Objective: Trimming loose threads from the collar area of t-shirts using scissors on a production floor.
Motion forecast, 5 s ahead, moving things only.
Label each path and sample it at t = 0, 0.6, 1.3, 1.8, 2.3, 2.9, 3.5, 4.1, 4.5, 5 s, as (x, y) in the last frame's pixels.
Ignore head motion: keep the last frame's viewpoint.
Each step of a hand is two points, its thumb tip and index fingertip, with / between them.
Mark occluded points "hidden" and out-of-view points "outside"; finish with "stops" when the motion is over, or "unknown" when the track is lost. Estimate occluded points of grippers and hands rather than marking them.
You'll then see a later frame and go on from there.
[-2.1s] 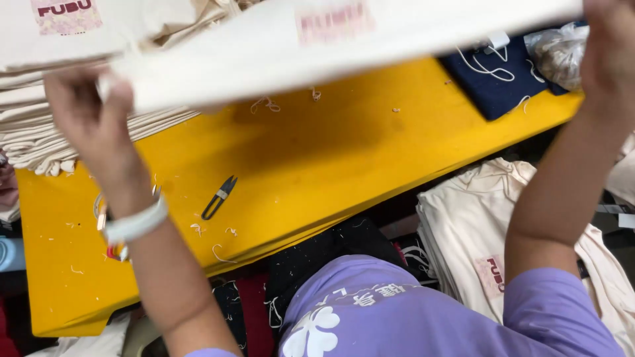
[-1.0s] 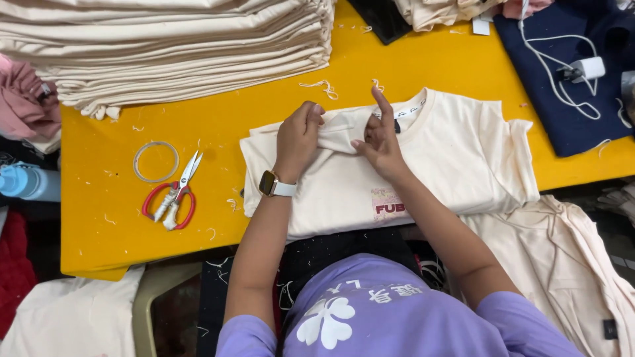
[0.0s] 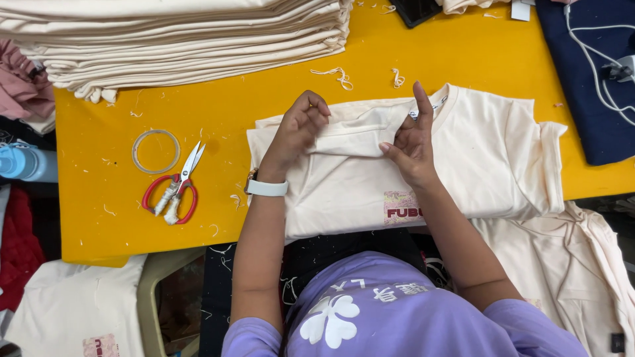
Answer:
cream FUBU t-shirt: (402, 167) (400, 169) (404, 176) (403, 175) (404, 172) (399, 170) (404, 169) (410, 181) (405, 179) (406, 176)
left hand: (326, 122)/(327, 112) (336, 115)/(341, 105) (376, 215)/(357, 196) (353, 195)/(353, 189) (324, 164)/(330, 149) (290, 154)/(297, 152) (314, 167)/(317, 158) (340, 178)/(334, 162) (332, 170)/(336, 163) (348, 185)/(341, 163)
right hand: (383, 145)/(421, 92) (472, 112)/(470, 92) (462, 204)/(485, 202) (455, 186)/(476, 190) (486, 174)/(479, 154) (484, 170)/(479, 165) (497, 158)/(495, 154) (378, 212)/(382, 203) (398, 207)/(385, 212) (371, 197)/(372, 179)

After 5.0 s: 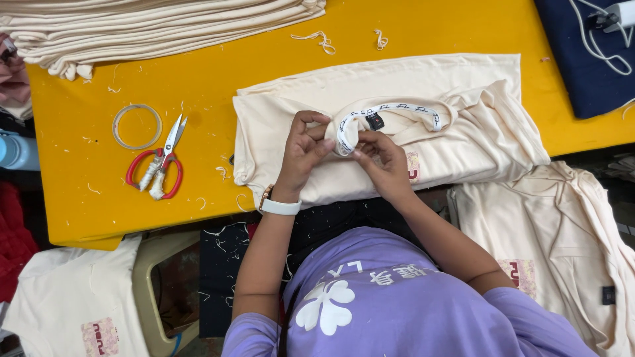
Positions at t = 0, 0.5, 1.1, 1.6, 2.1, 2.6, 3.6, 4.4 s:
cream FUBU t-shirt: (389, 129) (390, 124) (393, 130) (394, 127) (391, 127) (386, 128) (394, 134) (478, 100)
left hand: (330, 142)/(322, 119) (329, 142)/(315, 126) (317, 137)/(307, 123) (297, 120)/(278, 109) (291, 117)/(273, 109) (280, 116)/(272, 110) (294, 154)/(280, 130) (301, 4)/outside
right hand: (355, 154)/(356, 136) (344, 148)/(337, 150) (334, 124)/(317, 115) (336, 139)/(345, 137) (352, 151)/(352, 159) (427, 124)/(427, 107) (447, 155)/(452, 130) (618, 100)/(544, 96)

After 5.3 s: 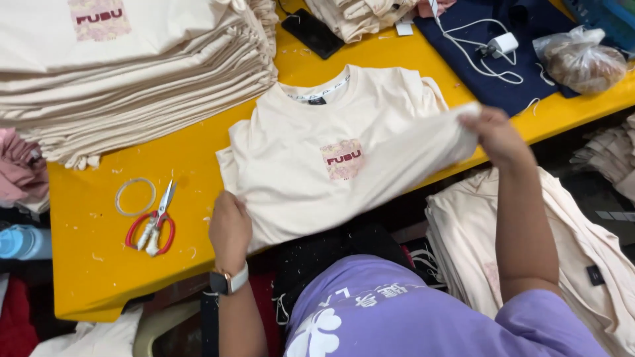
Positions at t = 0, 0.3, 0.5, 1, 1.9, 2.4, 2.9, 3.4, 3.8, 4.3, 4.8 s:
cream FUBU t-shirt: (342, 154) (348, 106) (304, 86) (337, 139) (340, 131) (342, 129) (342, 128) (341, 129) (339, 130) stops
black thread snips: (220, 198) (220, 198) (220, 198) (220, 198) (220, 198) (220, 198) (219, 191) (297, 162) (290, 156) (288, 168) (300, 171)
left hand: (239, 205)/(236, 206) (173, 131)/(138, 129) (83, 151)/outside (171, 122)/(135, 93) (290, 214)/(302, 191) (319, 202)/(291, 179) (228, 194)/(218, 192) (307, 172)/(298, 167) (304, 163)/(294, 163) (300, 174)/(292, 177) (306, 178)/(300, 176)
right hand: (461, 118)/(461, 119) (524, 10)/(526, 9) unknown

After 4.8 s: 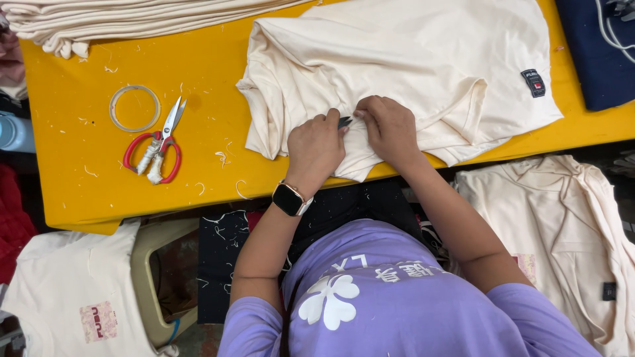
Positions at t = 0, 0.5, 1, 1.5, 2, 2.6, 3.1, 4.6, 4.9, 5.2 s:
cream FUBU t-shirt: (397, 81) (398, 82) (398, 80) (398, 84) (404, 80) (380, 105) (375, 105) (397, 98) (409, 97) (418, 96)
black thread snips: (341, 123) (333, 121) (344, 120) (202, 105) (198, 127) stops
left hand: (342, 130)/(334, 125) (338, 127)/(328, 124) (342, 127)/(336, 122) (208, 108)/(195, 104) (377, 148)/(371, 125) (201, 161)/(185, 161) (202, 159)/(188, 159) (149, 118)/(163, 95) (179, 122)/(183, 94) (225, 132)/(212, 93)
right hand: (360, 109)/(359, 110) (353, 121)/(355, 114) (358, 111)/(359, 113) (416, 124)/(408, 132) (379, 138)/(376, 140) (524, 144)/(547, 127) (506, 155)/(506, 143) (634, 126)/(623, 113) outside outside

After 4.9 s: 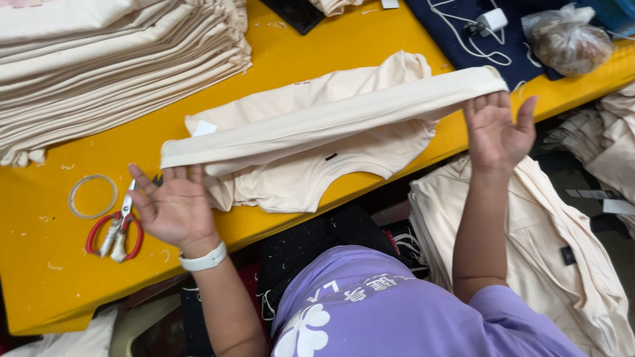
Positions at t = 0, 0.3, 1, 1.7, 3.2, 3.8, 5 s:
cream FUBU t-shirt: (322, 127) (332, 125) (346, 123) (342, 132) (321, 140) (312, 116) (316, 121)
red-handled scissors: (120, 222) (120, 222) (120, 222) (120, 222) (120, 222) (120, 222) (116, 173)
left hand: (131, 193)/(132, 169) (172, 191)/(157, 161) (213, 204)/(194, 164) (244, 218)/(240, 182) (147, 179)/(125, 168) (115, 196)/(93, 194) (127, 205)/(121, 190)
right hand: (534, 99)/(506, 79) (552, 84)/(524, 78) (515, 90)/(500, 66) (499, 81)/(504, 73) (491, 99)/(475, 132) (406, 149)/(430, 89) (374, 145)/(388, 110)

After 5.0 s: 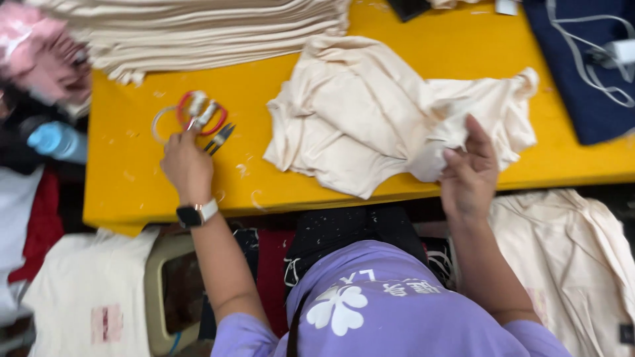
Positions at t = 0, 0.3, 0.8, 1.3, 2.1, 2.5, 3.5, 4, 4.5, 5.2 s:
red-handled scissors: (198, 115) (199, 107) (212, 108) (388, 179) (400, 179) (402, 180) (401, 184) (402, 186) (405, 182) (397, 175)
silver metal ring: (172, 124) (195, 86) (213, 90) stops
left hand: (197, 147)/(195, 132) (215, 114)/(212, 106) (213, 127)/(193, 119) (374, 203)/(376, 183) (381, 205)/(388, 182) (384, 204)/(392, 184) (386, 209)/(388, 197) (385, 210)/(390, 198) (389, 209)/(392, 196) (390, 203)/(392, 186)
right hand: (446, 157)/(473, 125) (434, 158)/(457, 123) (436, 161)/(468, 125) (432, 168)/(462, 132) (432, 167)/(461, 138) (429, 168)/(460, 137) (428, 168)/(453, 142) (433, 167)/(452, 145) (425, 170)/(454, 137) (423, 167)/(455, 128)

